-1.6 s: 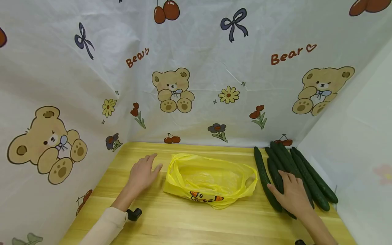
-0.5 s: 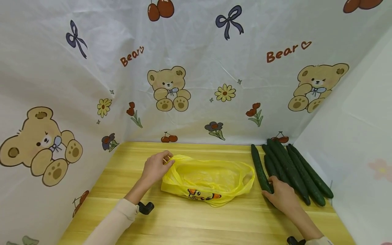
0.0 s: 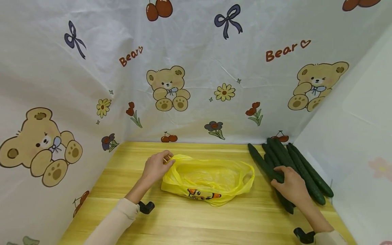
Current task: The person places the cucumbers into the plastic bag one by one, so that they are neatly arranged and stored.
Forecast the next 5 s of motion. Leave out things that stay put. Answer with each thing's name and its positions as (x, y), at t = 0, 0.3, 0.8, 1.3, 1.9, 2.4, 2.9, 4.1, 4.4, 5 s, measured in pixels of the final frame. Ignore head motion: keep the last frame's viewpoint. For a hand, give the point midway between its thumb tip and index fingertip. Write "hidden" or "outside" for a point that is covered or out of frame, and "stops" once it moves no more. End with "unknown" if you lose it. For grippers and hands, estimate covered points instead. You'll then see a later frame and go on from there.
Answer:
slender green cucumber: (266, 167) (270, 163) (275, 158) (265, 157) (241, 165) (214, 165) (203, 166) (198, 169) stops
right hand: (276, 177) (282, 170) (289, 164) (284, 164) (261, 167) (233, 166) (219, 166) (214, 169) (220, 168) (224, 170)

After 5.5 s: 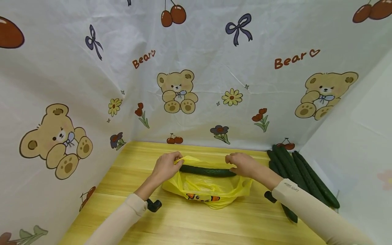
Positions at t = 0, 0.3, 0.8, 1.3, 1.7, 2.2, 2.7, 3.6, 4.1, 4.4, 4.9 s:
short green cucumber: (274, 176) (274, 176) (274, 176) (274, 176) (281, 191) (281, 189) (287, 177) (277, 162) (271, 156) (264, 155) (249, 160)
left hand: (186, 161) (186, 161) (186, 162) (185, 162) (185, 162) (180, 169) (179, 173) (178, 169) stops
right hand: (232, 169) (241, 168) (269, 171) (286, 185) (284, 197) (287, 199) (297, 181) (292, 160) (287, 155) (281, 154) (266, 158)

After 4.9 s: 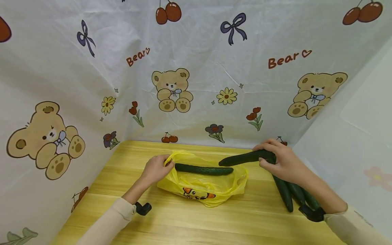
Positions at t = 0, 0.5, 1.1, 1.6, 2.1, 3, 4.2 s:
short green cucumber: (247, 157) (224, 160) (193, 161) (186, 160) (190, 165) (191, 169) (199, 177)
right hand: (260, 156) (235, 159) (204, 158) (195, 160) (202, 164) (213, 171) (246, 173)

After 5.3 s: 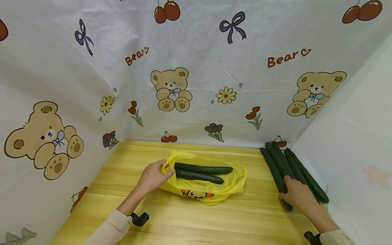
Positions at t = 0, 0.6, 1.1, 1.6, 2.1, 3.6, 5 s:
long green cucumber: (277, 177) (279, 178) (281, 169) (282, 154) (284, 153) (281, 149) (255, 163)
right hand: (285, 190) (285, 191) (290, 176) (300, 157) (299, 156) (297, 150) (270, 160)

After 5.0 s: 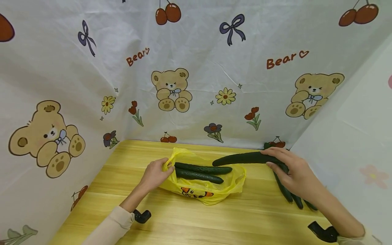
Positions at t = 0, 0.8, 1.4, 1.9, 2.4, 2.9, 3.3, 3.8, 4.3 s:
long green cucumber: (251, 158) (206, 160) (190, 161) (184, 162) (188, 163) (193, 170) (194, 173) (196, 175) (198, 175)
right hand: (269, 160) (222, 160) (202, 160) (194, 160) (198, 161) (208, 170) (210, 174) (212, 172) (232, 169)

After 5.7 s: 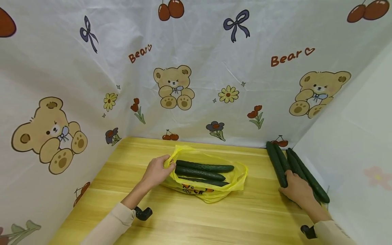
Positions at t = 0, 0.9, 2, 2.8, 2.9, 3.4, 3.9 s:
long curved green cucumber: (279, 170) (284, 163) (288, 152) (273, 152) (271, 153) (260, 157) (244, 158)
right hand: (287, 182) (298, 170) (304, 156) (288, 157) (287, 157) (279, 159) (263, 159)

